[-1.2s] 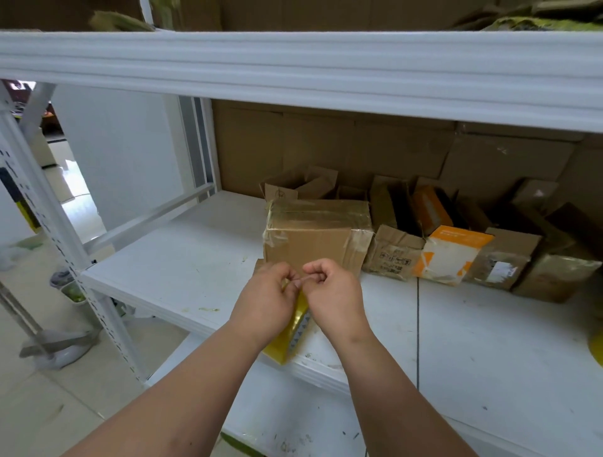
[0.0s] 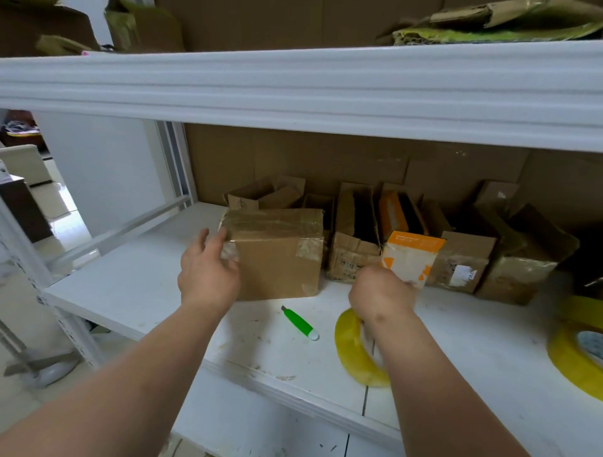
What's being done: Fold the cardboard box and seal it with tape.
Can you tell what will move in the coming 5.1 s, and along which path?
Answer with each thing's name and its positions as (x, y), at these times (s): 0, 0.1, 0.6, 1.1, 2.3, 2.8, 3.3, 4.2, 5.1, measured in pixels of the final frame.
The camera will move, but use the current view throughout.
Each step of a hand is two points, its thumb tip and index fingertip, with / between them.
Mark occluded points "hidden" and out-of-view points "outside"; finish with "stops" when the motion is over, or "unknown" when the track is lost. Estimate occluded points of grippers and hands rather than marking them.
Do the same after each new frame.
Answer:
taped brown cardboard box: (275, 254) (274, 253) (264, 248) (264, 249) (190, 233) (146, 237) (166, 224) (204, 207) (234, 203)
small open brown box: (320, 207) (320, 207) (320, 207) (320, 207) (320, 207) (320, 207) (320, 207) (320, 207) (302, 225)
left hand: (229, 256)/(222, 227) (228, 260)/(222, 227) (225, 247)/(219, 232) (224, 242)/(228, 221) (152, 225)/(138, 199) (118, 217)/(97, 220) (134, 196)/(131, 199) (186, 226)/(194, 217) (216, 218)/(216, 204)
right hand: (370, 289)/(360, 288) (365, 290)/(356, 292) (278, 247)/(317, 222) (293, 243)/(320, 211) (231, 235)/(247, 232) (199, 241)/(203, 265) (198, 236)/(208, 242) (200, 234)/(206, 235) (273, 252)/(288, 249)

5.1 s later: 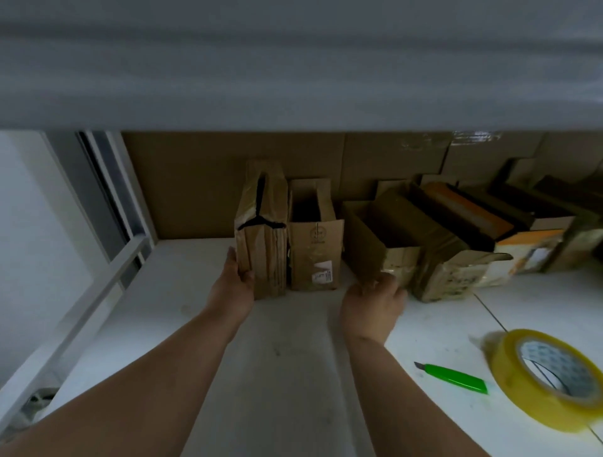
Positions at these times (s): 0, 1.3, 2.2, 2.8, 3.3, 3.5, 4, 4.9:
taped brown cardboard box: (262, 236) (280, 231) stops
worn open box with black print: (438, 247) (429, 242) (454, 250) stops
orange and white box: (490, 236) (513, 233) (477, 237) stops
open brown box with white sticker: (532, 231) (532, 231) (532, 231) (527, 231) (502, 228) (497, 232) stops
open brown box with raised flaps: (570, 221) (570, 221) (587, 222) (563, 226) (560, 232) (602, 223) (597, 226) (597, 226)
dark open cardboard box: hidden outside outside outside outside outside outside (589, 224)
left hand: (250, 265)/(234, 244) (445, 296)/(427, 265) (575, 265)/(552, 242) (579, 242)/(567, 208) (583, 250)/(569, 214) outside outside outside
right hand: (358, 292)/(373, 281) (500, 277)/(504, 257) (585, 246)/(598, 243) (596, 214)/(586, 214) (593, 234)/(584, 232) outside outside outside

